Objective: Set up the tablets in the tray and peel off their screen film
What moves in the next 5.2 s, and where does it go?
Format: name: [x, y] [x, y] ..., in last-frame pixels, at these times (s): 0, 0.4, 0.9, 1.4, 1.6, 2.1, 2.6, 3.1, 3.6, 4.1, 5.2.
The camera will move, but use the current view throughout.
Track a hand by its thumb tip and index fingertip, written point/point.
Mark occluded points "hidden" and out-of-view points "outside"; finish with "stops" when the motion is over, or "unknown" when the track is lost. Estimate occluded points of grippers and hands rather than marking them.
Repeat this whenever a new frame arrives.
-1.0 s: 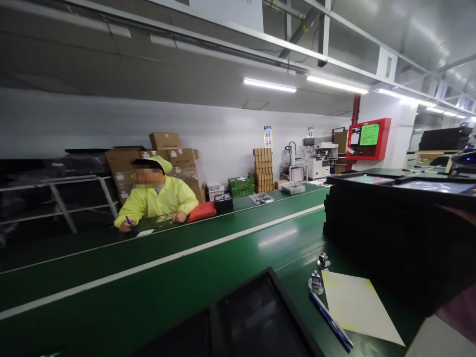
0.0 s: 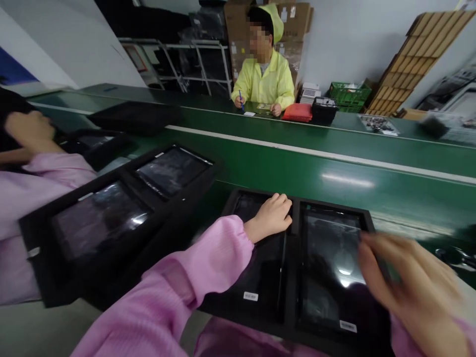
left hand: [284, 212]/[289, 212] [283, 208]/[289, 208] [287, 206]/[287, 208] [284, 203]/[283, 205] [279, 201]/[281, 206] [285, 206]/[284, 203] [238, 240]/[239, 232] [228, 196]/[235, 190] [253, 206]/[257, 200] [250, 208]/[257, 206] [257, 225]/[260, 213]
right hand: [355, 236]/[356, 232] [338, 226]/[349, 218] [332, 228]/[345, 226] [339, 217]/[348, 212] [342, 215]/[347, 210] [344, 213]/[349, 210] [317, 276]/[306, 258] [364, 229]/[352, 223] [365, 225]/[358, 223] [322, 272]/[312, 253] [352, 258]/[338, 241]

